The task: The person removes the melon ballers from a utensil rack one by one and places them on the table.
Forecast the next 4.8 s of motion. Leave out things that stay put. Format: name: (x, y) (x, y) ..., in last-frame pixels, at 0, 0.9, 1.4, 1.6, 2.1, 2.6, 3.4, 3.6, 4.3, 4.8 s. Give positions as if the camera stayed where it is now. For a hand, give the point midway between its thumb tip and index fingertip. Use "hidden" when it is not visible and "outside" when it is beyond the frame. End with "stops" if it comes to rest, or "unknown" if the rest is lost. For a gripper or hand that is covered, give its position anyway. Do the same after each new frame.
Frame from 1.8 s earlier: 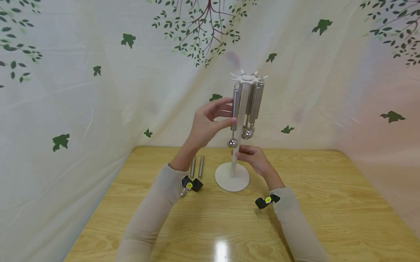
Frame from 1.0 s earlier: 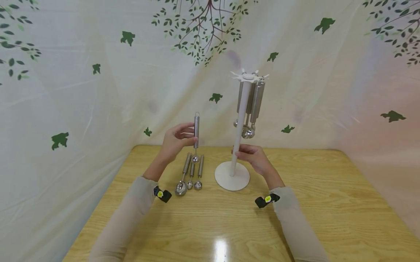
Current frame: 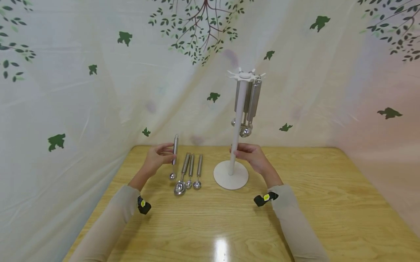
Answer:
small steel melon baller: (175, 156) (175, 166) (175, 167) stops
left hand: (176, 150) (177, 158) (177, 159) (177, 160) (178, 162) (178, 164) (178, 157) (184, 148) (233, 119) (248, 112)

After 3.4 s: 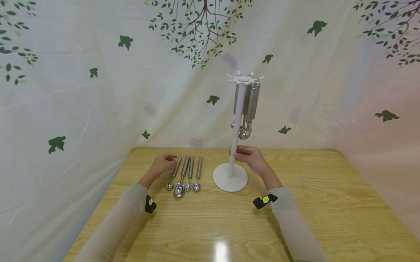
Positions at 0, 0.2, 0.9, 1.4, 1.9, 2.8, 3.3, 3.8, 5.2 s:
small steel melon baller: (250, 109) (250, 109) (250, 109) (250, 109) (250, 109) (253, 114) (254, 113) (257, 113) (220, 142)
left hand: (178, 160) (184, 150) (232, 121) (247, 114) (250, 111) (253, 108) (254, 109) (256, 106) (222, 136)

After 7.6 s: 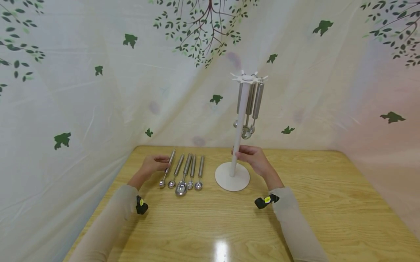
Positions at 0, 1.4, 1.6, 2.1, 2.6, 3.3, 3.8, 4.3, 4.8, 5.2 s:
left hand: (171, 162) (172, 166) (172, 166) (172, 166) (171, 165) (173, 151) (204, 133) (238, 118) (247, 110) (251, 108)

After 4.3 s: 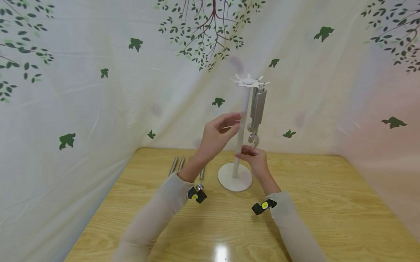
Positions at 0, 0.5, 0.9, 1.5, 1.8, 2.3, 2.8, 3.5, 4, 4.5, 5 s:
small steel melon baller: (255, 115) (255, 115) (254, 115) (254, 114) (254, 114) (256, 114) (259, 114) (253, 120) (231, 129) (207, 139) (191, 147)
left hand: (240, 121) (249, 113) (254, 111) (254, 111) (254, 111) (255, 111) (259, 111) (251, 118) (231, 127) (207, 135) (190, 143)

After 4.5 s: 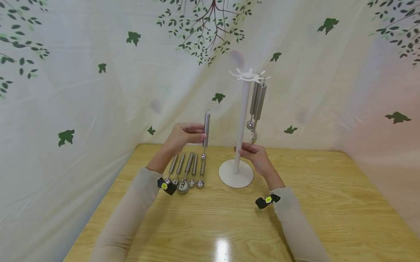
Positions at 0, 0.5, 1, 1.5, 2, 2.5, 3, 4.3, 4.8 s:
small steel melon baller: (206, 135) (190, 144) (174, 152) (167, 158) (162, 163) (162, 166) (163, 168) (168, 169) (167, 169)
left hand: (206, 132) (189, 140) (175, 149) (168, 153) (164, 156) (164, 158) (163, 160) (168, 162) (170, 162)

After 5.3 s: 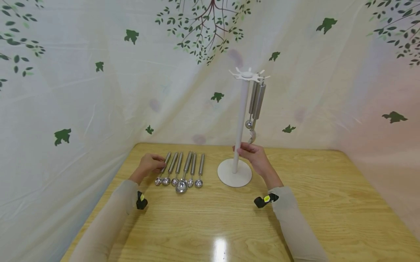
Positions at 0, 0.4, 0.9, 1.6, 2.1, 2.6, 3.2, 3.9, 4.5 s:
left hand: (166, 163) (165, 162) (165, 163) (165, 164) (166, 164) (166, 163) (177, 145) (230, 115) (249, 109)

